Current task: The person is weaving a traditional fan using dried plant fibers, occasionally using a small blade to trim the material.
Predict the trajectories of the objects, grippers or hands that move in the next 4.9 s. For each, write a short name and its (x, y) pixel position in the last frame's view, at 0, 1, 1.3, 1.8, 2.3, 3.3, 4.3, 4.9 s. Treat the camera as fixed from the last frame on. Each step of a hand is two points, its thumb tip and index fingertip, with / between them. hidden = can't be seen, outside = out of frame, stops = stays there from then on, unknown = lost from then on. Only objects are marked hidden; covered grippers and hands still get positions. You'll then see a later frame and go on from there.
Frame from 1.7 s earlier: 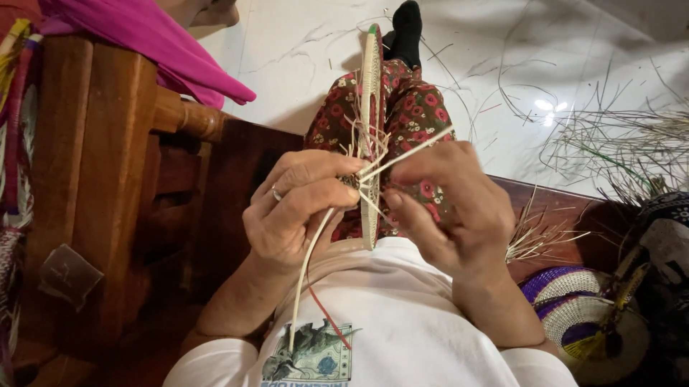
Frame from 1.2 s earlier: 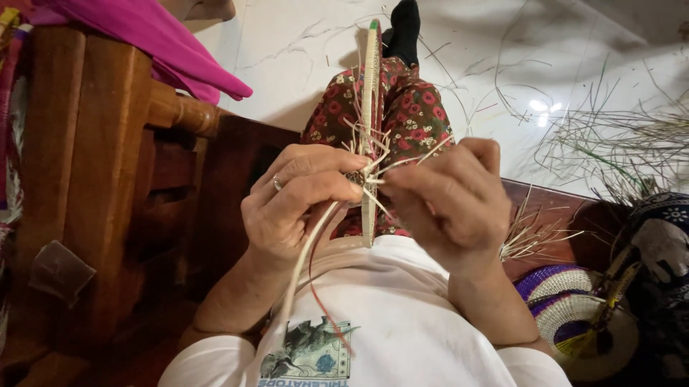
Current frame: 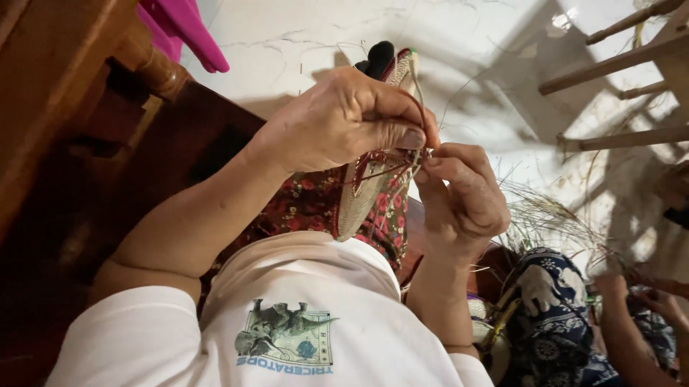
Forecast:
partly woven fiber fan: (375, 161) (374, 164) (380, 149) (381, 146) stops
left hand: (427, 141)/(437, 144) (429, 134)/(446, 122) (400, 146)/(410, 141) (410, 155)/(411, 136) (414, 153)/(412, 146) (416, 150)/(413, 140) (406, 157)/(411, 137) (410, 142)/(415, 132)
right hand: (420, 164)/(429, 169) (443, 157)/(443, 152) (441, 150)/(441, 152) (428, 168)/(440, 144) (441, 162)/(444, 153) (437, 165)/(438, 155) (419, 165)/(424, 159) (417, 160)/(430, 142)

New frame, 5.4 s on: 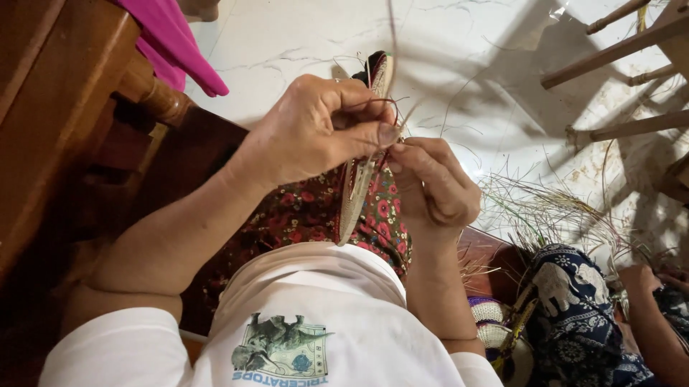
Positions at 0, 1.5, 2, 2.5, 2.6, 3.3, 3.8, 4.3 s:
partly woven fiber fan: (364, 159) (378, 162) (376, 162) (382, 162) (382, 159) (387, 148) (382, 147) (389, 147)
left hand: (397, 134)/(390, 136) (399, 144)/(405, 138) (410, 140)/(410, 135) (411, 144)/(417, 140) (406, 146)/(411, 140) (383, 150)/(391, 144) (375, 156)/(367, 119) (379, 159)/(368, 130)
right hand: (396, 159)/(397, 151) (400, 163)/(401, 158) (389, 160)/(399, 156) (427, 121)/(451, 115) (418, 136)/(437, 114) (390, 185)/(395, 177) (424, 153)/(406, 168) (395, 181)/(395, 185)

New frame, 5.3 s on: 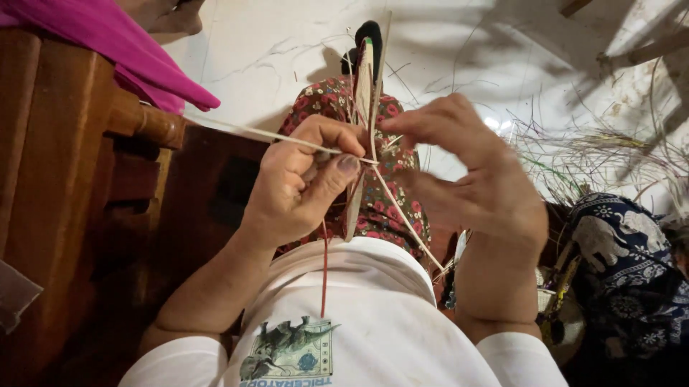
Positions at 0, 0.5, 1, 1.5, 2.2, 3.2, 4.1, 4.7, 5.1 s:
partly woven fiber fan: (361, 138) (352, 142) (353, 145) (353, 144) (350, 146) (338, 143) (337, 139) (349, 135) (347, 139)
left hand: (354, 160)/(356, 158) (354, 158)/(359, 153) (362, 164)/(364, 162) (371, 163)/(374, 141) (371, 160)/(368, 150) (355, 157)/(362, 152) (337, 158)/(325, 140) (369, 176)/(368, 153) (352, 165)/(356, 162)
right hand: (400, 180)/(390, 127) (351, 172)/(358, 134) (386, 131)/(381, 126) (386, 152)/(389, 145) (367, 174)/(370, 154) (371, 147)/(383, 137) (341, 179)/(343, 153) (375, 172)/(357, 162) (399, 187)/(396, 131)

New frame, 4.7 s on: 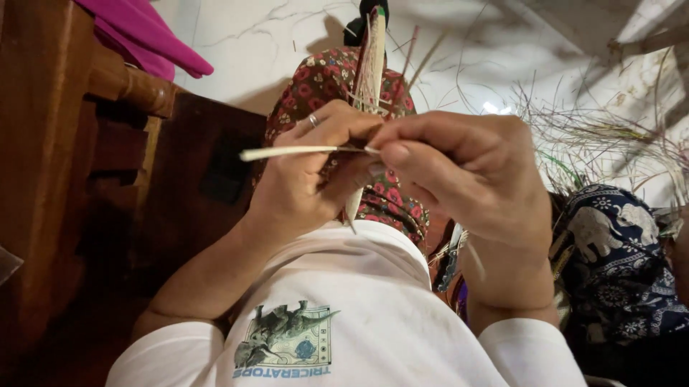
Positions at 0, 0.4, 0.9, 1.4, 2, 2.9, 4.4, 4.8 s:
left hand: (385, 160)/(385, 135) (366, 146)/(369, 143) (371, 141)/(373, 148) (378, 140)/(381, 146) (389, 141)/(388, 134) (385, 138)/(397, 136) (381, 134)/(389, 137) (375, 142)/(376, 143)
right hand: (393, 156)/(373, 144) (414, 173)/(415, 111) (409, 132)/(405, 132) (384, 167)/(404, 137) (383, 179)/(384, 166) (419, 132)/(413, 124) (395, 157)/(394, 147) (390, 139)/(389, 138)

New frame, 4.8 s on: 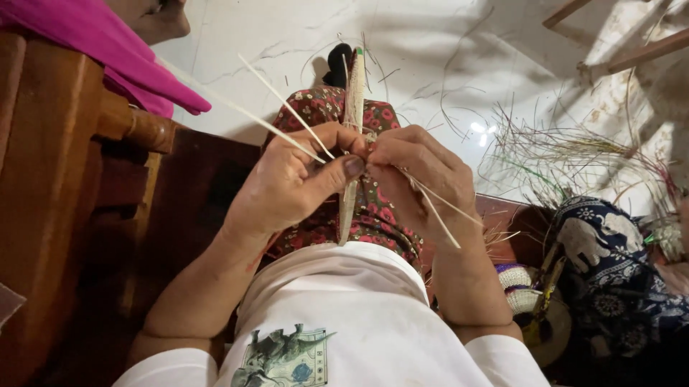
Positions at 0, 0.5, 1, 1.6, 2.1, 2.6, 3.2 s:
partly woven fiber fan: (352, 145) (352, 144) (350, 141) (349, 142) (367, 136) (351, 141) (354, 145)
left hand: (364, 163)/(365, 164) (356, 172)/(355, 164) (345, 162)/(353, 165) (343, 172)/(320, 147) (367, 182)/(375, 167) (345, 170)/(349, 167) (355, 169)/(359, 169)
right hand: (377, 160)/(375, 159) (361, 173)/(360, 163) (363, 200)/(362, 193) (365, 177)/(360, 168) (362, 171)/(345, 162) (372, 201)/(370, 140) (408, 140)/(385, 125)

